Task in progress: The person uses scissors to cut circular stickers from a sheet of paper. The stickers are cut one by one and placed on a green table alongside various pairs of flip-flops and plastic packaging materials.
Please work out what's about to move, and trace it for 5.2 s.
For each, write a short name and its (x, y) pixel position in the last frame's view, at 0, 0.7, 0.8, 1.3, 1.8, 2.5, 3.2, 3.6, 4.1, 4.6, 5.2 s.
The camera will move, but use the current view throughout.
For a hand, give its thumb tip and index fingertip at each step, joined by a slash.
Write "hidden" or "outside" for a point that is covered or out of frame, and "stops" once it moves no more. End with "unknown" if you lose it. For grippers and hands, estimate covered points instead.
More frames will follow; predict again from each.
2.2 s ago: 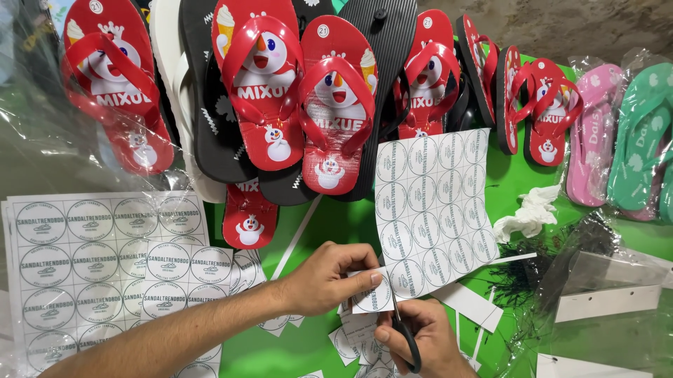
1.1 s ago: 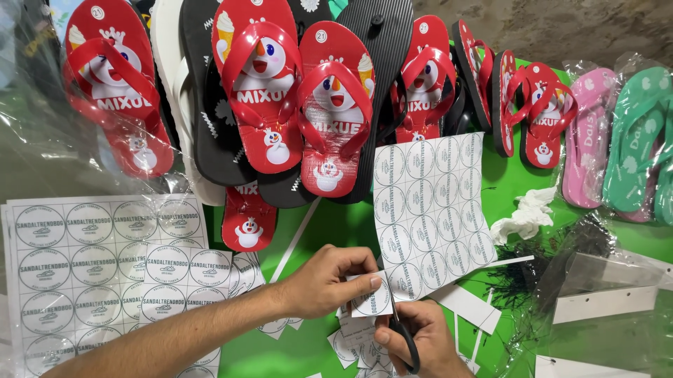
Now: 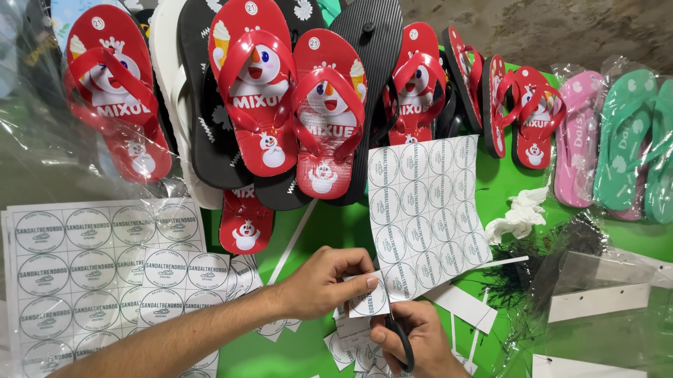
black-handled scissors: (393, 323) (397, 327) (401, 323) (401, 332) (397, 338) (453, 303) (461, 303) (461, 326) (466, 329) (491, 339) (520, 305)
sheet of round printed stickers: (426, 217) (427, 207) (427, 207) (427, 207) (427, 207) (463, 218) (442, 227) (382, 258) (394, 251) (414, 252) (436, 224)
left hand: (378, 281)/(365, 287) (376, 285)/(366, 291) (375, 291)/(367, 294) (364, 288)/(367, 282) (363, 279)/(374, 240) (356, 320)/(384, 272) (351, 310)/(371, 282) (326, 262)/(363, 253) (301, 244)/(377, 250) (338, 284)/(378, 258) (372, 289)/(368, 300)
right hand: (370, 332)/(379, 337) (371, 335)/(382, 335) (374, 331)/(384, 330) (380, 337)/(384, 333) (373, 336)/(380, 335) (424, 293)/(440, 295) (430, 296)/(452, 292) (431, 327)/(448, 320) (437, 327)/(447, 325) (460, 333)/(476, 325) (497, 291)/(512, 289)

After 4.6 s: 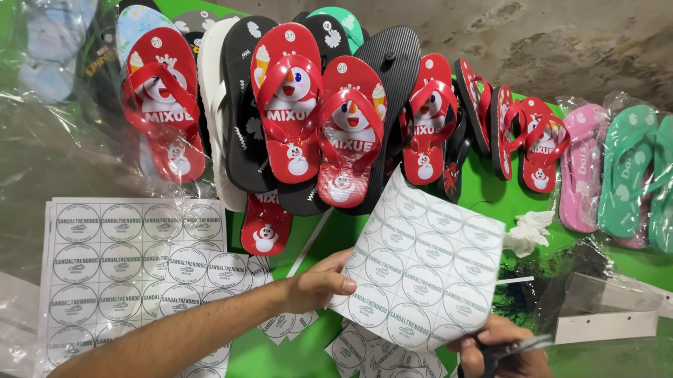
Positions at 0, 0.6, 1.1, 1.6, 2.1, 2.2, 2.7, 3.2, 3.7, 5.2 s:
black-handled scissors: (496, 353) (525, 322) (526, 332) (410, 350) (407, 335) stops
sheet of round printed stickers: (423, 266) (444, 240) (420, 214) (403, 194) (399, 198) (400, 198) (401, 202) (398, 206) stops
left hand: (350, 289)/(388, 269) (382, 297)/(378, 308) (375, 277)/(383, 275) (376, 271)/(379, 259) (379, 283)/(379, 291) (379, 284)/(378, 293) (379, 287)/(376, 296) (378, 287)/(373, 297) (379, 288)/(373, 298) (380, 296)/(375, 303)
right hand: (466, 345)/(482, 338) (503, 307)/(517, 306) (501, 306)/(520, 305) (384, 360)/(396, 331) (382, 348)/(386, 336) (379, 349)/(385, 337) (380, 344)/(385, 336) (379, 347)/(385, 340) (379, 347)/(385, 342) (377, 349)/(391, 348)

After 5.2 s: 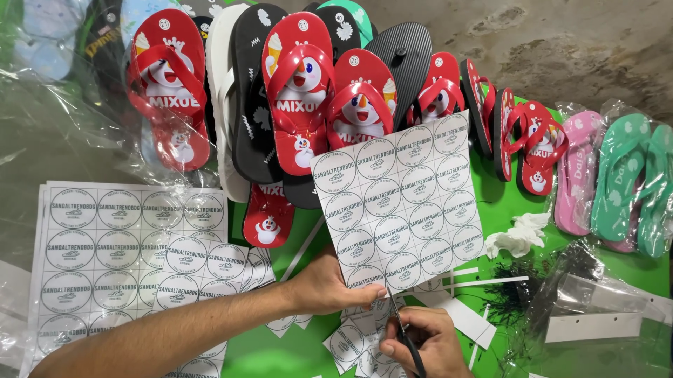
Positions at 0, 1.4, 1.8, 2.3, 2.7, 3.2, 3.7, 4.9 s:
sheet of round printed stickers: (402, 207) (404, 215) (405, 217) (407, 218) (405, 219) (405, 224) stops
left hand: (383, 291)/(377, 297) (384, 301)/(377, 304) (385, 303)/(380, 306) (385, 307)/(376, 312) (385, 307)/(383, 305) (383, 295)/(388, 286) (383, 291)/(389, 286) (384, 296)/(398, 281)

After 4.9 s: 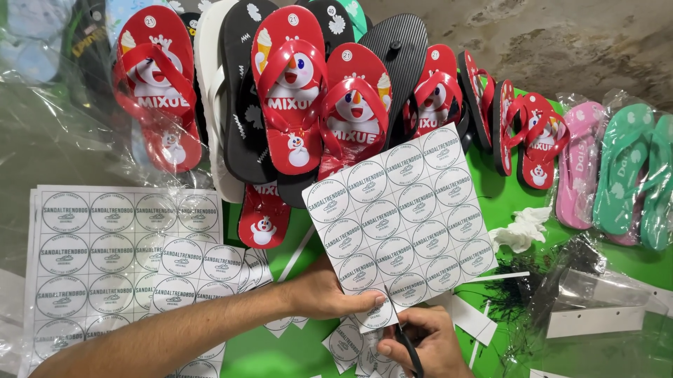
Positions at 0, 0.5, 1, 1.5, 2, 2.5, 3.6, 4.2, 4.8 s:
black-handled scissors: (403, 335) (404, 335) (403, 336) (407, 335) (411, 338) (423, 321) (451, 309) (402, 336) (380, 316)
sheet of round printed stickers: (401, 224) (398, 225) (398, 226) (398, 223) (400, 222) (360, 199) (365, 196) (349, 197) (322, 197)
left hand: (382, 297)/(396, 280) (383, 299)/(397, 285) (383, 304)/(399, 285) (374, 287)/(370, 300) (374, 285)/(371, 296) (373, 279)/(379, 273) (377, 272)/(382, 283) (374, 267)/(370, 284) (366, 260)/(367, 282)
right hand: (375, 345)/(389, 341) (377, 348)/(388, 343) (376, 348)/(390, 346) (382, 343)/(399, 339) (383, 344)/(397, 341) (396, 322)/(407, 316) (449, 321)/(429, 303) (378, 356)/(382, 329) (356, 324)/(364, 310)

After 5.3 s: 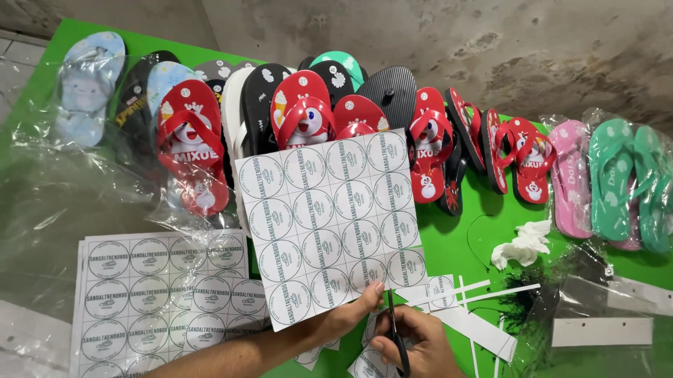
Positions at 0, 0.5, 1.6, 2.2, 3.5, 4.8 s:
black-handled scissors: (394, 334) (397, 332) (402, 335) (405, 337) (406, 332) (408, 329)
sheet of round printed stickers: (331, 224) (330, 224) (332, 229) (335, 234) (338, 234) (344, 239)
left hand: (382, 285)/(380, 305) (384, 284)/(379, 305) (385, 292)/(372, 315) (385, 299)/(384, 326) (380, 300)/(379, 323) (385, 303)/(378, 327)
right hand: (373, 341)/(382, 333) (377, 341)/(387, 338) (381, 339)/(392, 338) (382, 341)/(393, 338) (385, 336)/(395, 335) (386, 337)/(398, 334)

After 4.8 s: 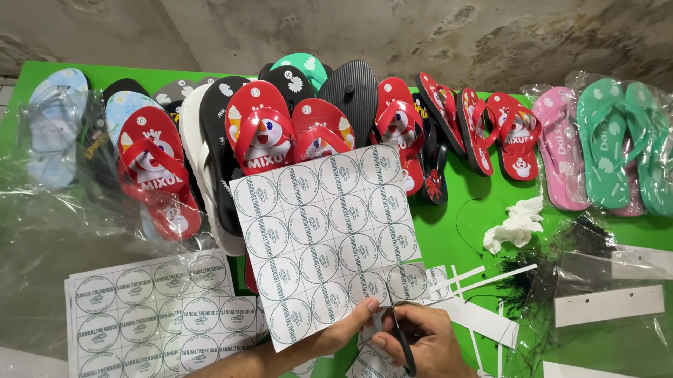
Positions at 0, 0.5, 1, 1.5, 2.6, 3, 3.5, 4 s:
left hand: (374, 303)/(371, 327) (375, 306)/(379, 326) (377, 306)/(384, 326) (376, 307)/(384, 326) (379, 308)/(375, 335) (379, 309)/(380, 333) (380, 309)/(384, 332) (375, 305)/(374, 327)

